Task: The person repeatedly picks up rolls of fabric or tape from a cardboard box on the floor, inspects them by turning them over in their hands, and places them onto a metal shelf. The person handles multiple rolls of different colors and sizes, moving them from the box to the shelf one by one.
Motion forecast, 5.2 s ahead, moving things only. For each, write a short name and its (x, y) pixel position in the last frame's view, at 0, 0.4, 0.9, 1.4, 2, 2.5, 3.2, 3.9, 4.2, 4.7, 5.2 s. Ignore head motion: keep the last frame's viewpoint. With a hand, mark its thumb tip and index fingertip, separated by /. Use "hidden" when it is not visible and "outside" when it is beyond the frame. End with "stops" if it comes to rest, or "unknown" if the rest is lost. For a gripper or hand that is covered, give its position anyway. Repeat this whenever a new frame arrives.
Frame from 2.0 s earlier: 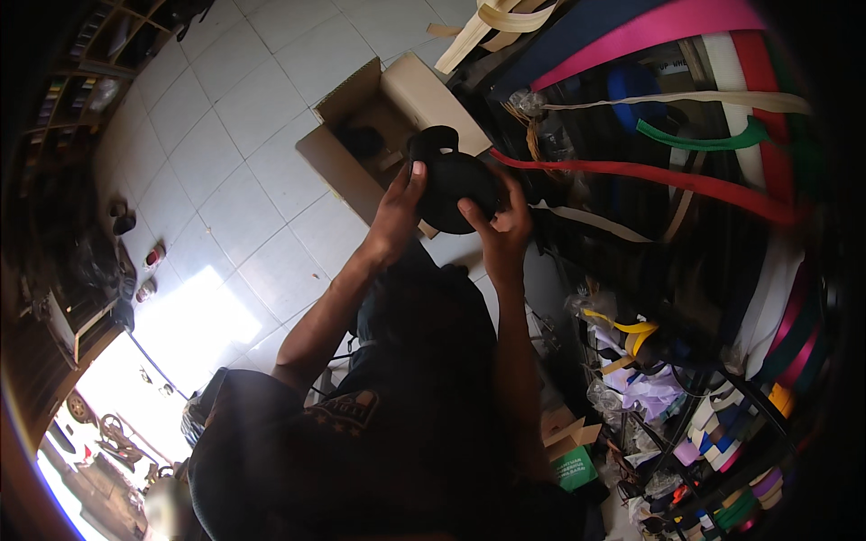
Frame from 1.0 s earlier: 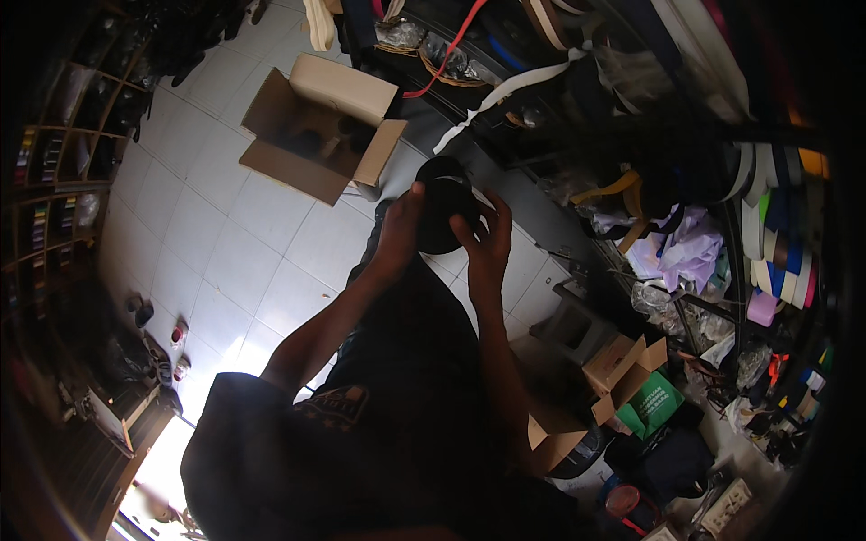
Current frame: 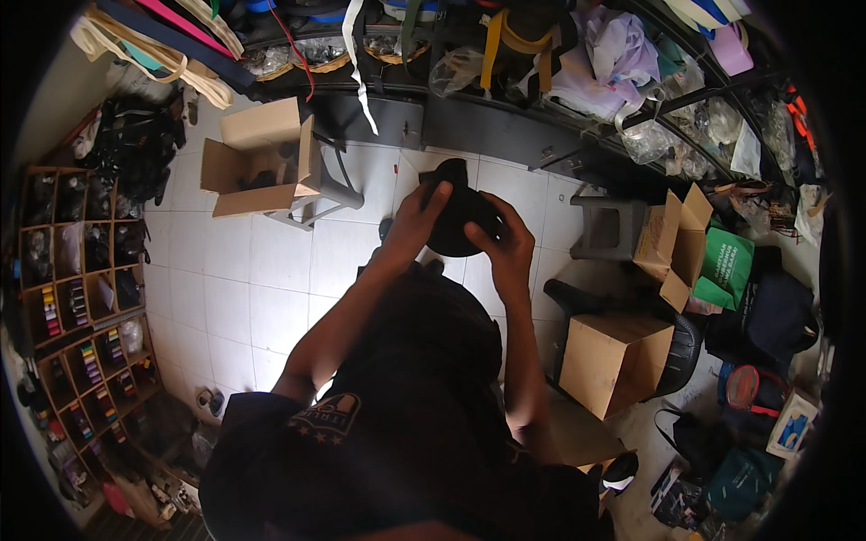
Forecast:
black webbing roll: (457, 220) (462, 183) (456, 171) (459, 139) (520, 173) (571, 188) (584, 167) (577, 93) (575, 70) (630, 47) outside
left hand: (446, 182)/(450, 198) (446, 153)/(451, 162) (458, 144)/(462, 151) (449, 105)/(456, 127) (514, 140)/(511, 155) (560, 153)/(551, 168) (580, 154)/(560, 148) (558, 62)/(553, 81) (553, 46)/(550, 60) (609, 18)/(597, 28) outside
right hand: (465, 226)/(484, 195) (463, 191)/(504, 170) (456, 176)/(491, 154) (454, 151)/(497, 139) (518, 185)/(559, 170) (567, 210)/(593, 179) (623, 154)/(592, 145) (555, 109)/(622, 84) (542, 96)/(613, 58) (611, 77)/(644, 30) (662, 24)/outside

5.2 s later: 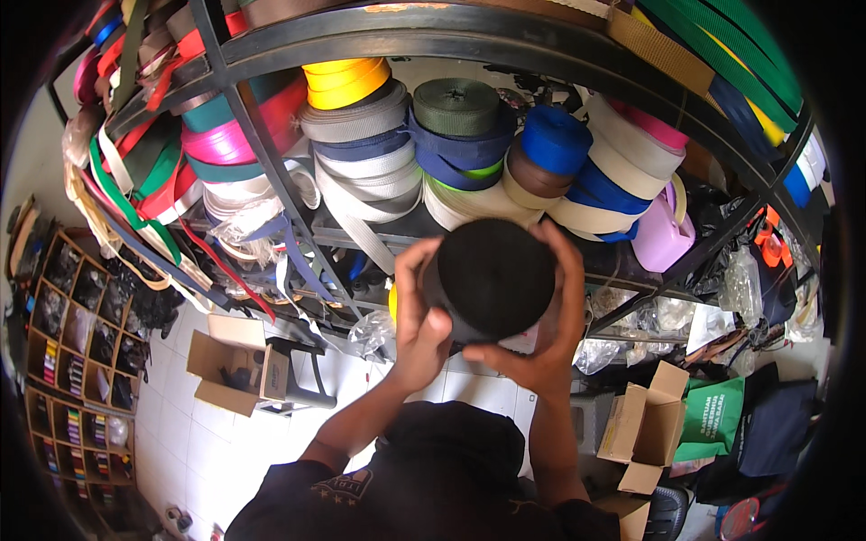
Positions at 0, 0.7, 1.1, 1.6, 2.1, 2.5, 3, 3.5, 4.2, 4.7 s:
black webbing roll: (492, 279) (506, 113) (463, 84) (457, 81) (458, 87) (427, 85) hidden hidden hidden hidden
left hand: (444, 315)/(431, 237) (446, 142)/(419, 90) (446, 141)/(400, 95) (444, 144)/(404, 90) (446, 148)/(404, 90) (433, 202)/(387, 146) (283, 371)/(283, 367) (253, 375)/(248, 372) (263, 377)/(260, 375) (250, 369)/(246, 368)
right hand: (467, 345)/(552, 226) (478, 141)/(543, 73) (426, 94)/(490, 57) (428, 86)/(487, 59) (429, 95)/(484, 55) (444, 150)/(522, 99) (318, 387)/(313, 377) (306, 414)/(306, 404) (378, 447)/(388, 443) (367, 448)/(377, 444)

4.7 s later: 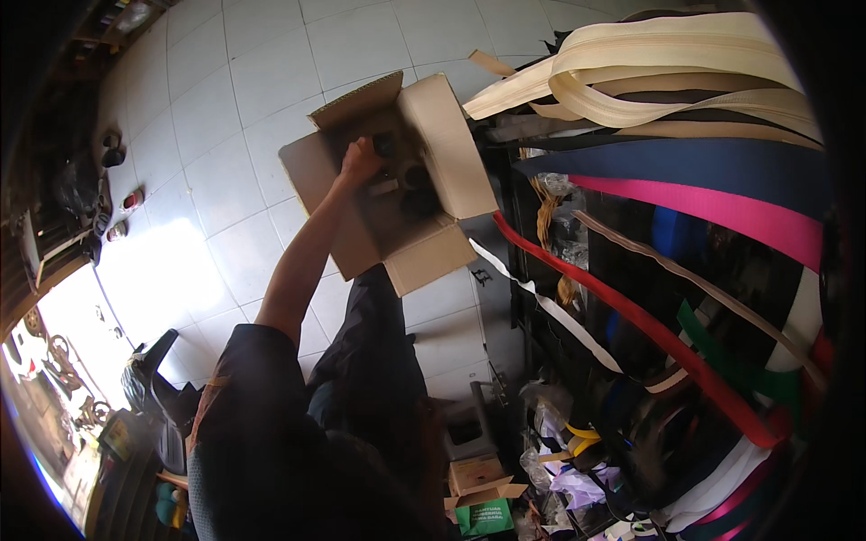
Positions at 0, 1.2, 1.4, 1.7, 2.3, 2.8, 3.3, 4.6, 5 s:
navy blue webbing roll: (375, 149) (457, 287) (505, 367) (533, 424) (506, 527) outside outside outside outside
left hand: (384, 159)/(378, 147) (420, 306)/(469, 254) (419, 319)/(460, 277) (421, 363)/(457, 326) (481, 511)/(524, 489) outside outside outside (534, 539)/(554, 525)
right hand: (418, 404)/(423, 398) (449, 315)/(482, 271) (480, 368)/(524, 332) (505, 432)/(552, 411) (480, 510)/(526, 497) outside/(466, 534) outside outside outside/(545, 528)

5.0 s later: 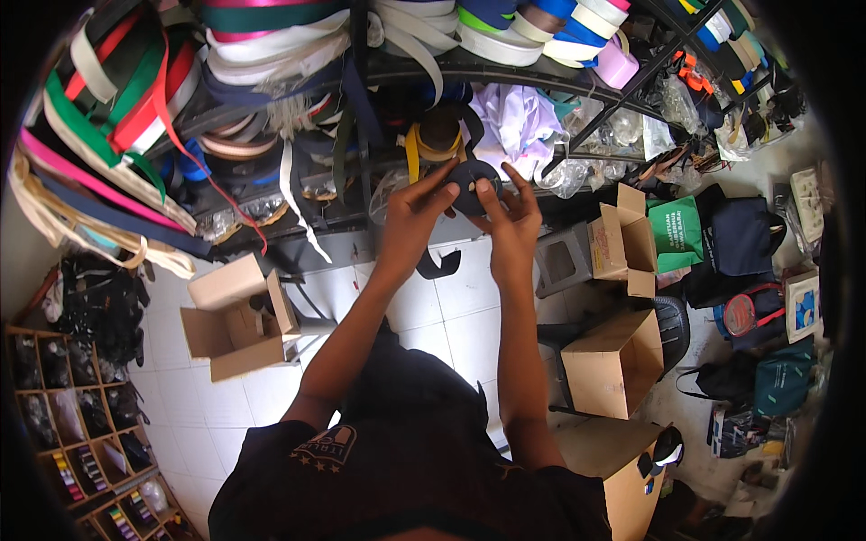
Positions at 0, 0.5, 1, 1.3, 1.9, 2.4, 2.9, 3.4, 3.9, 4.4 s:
navy blue webbing roll: (474, 187) (478, 142) (507, 123) (529, 106) (565, 101) (568, 96) (558, 96) (581, 38) outside outside
left hand: (460, 190)/(455, 164) (469, 129)/(473, 116) (501, 100)/(502, 98) (524, 94)/(511, 80) (558, 91)/(543, 81) (565, 86)/(549, 71) (548, 84)/(539, 78) (593, 58)/(562, 25) outside outside
right hand: (480, 184)/(491, 169) (490, 135)/(489, 126) (510, 113)/(504, 106) (537, 101)/(525, 100) (576, 97)/(563, 90) (574, 104)/(565, 89) (555, 125)/(561, 91) (564, 52)/(604, 36) outside outside

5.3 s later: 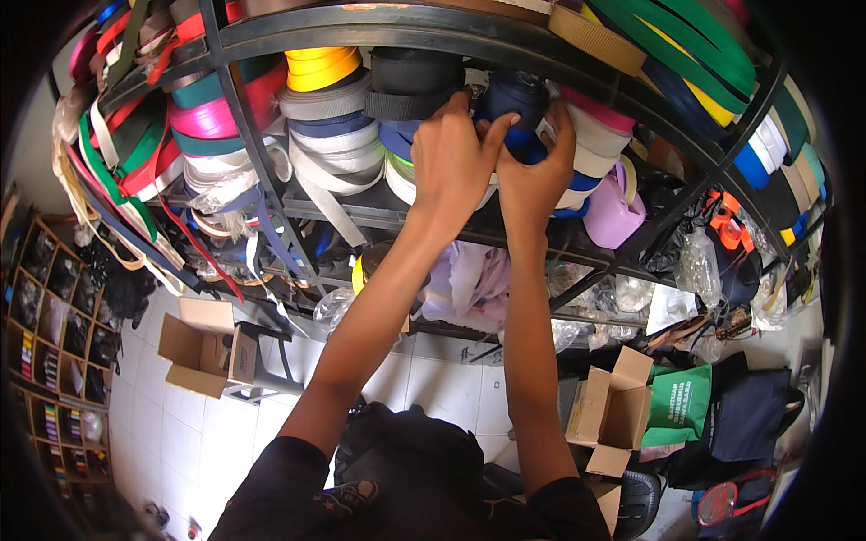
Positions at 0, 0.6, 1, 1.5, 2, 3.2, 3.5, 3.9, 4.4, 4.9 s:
light gray webbing roll: hidden hidden hidden hidden hidden hidden (255, 358) (210, 345) (172, 369) (245, 472)
left hand: (510, 120)/(472, 104) (384, 256)/(381, 260) (267, 421)/(266, 421) (241, 466)/(242, 465) (227, 396)/(230, 394) (263, 355)/(257, 344) (257, 361)/(251, 357) (207, 347)/(208, 349) (164, 373)/(175, 359) (237, 479)/(249, 468)
right hand: (486, 124)/(556, 102) (490, 200)/(524, 207) (274, 353)/(270, 347) (265, 428)/(266, 420) (285, 399)/(291, 391) (313, 516)/(322, 515) (311, 524)/(319, 523) (299, 495)/(306, 492) (166, 388)/(179, 368) (246, 482)/(263, 471)

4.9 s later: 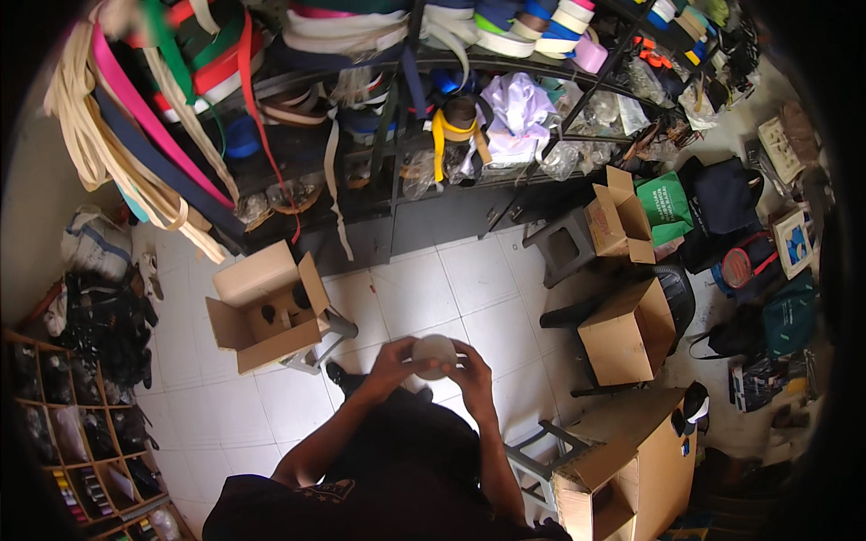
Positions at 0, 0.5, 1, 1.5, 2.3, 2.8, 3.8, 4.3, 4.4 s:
light gray webbing roll: (433, 356) (479, 351) (490, 262) (503, 184) (552, 45) outside (575, 45) (576, 34) (579, 24)
left hand: (435, 364)/(431, 350) (485, 352)/(478, 347) (489, 259)/(484, 262) (499, 178)/(495, 183) (529, 41)/(515, 29) outside (555, 10)/outside (555, 2)/outside (559, 1)/outside
right hand: (441, 365)/(448, 341) (489, 349)/(490, 329) (479, 286)/(507, 243) (487, 196)/(518, 169) (544, 60)/(568, 37) (523, 1)/outside (564, 52)/(592, 48) (565, 39)/(591, 34) (566, 30)/(592, 26)

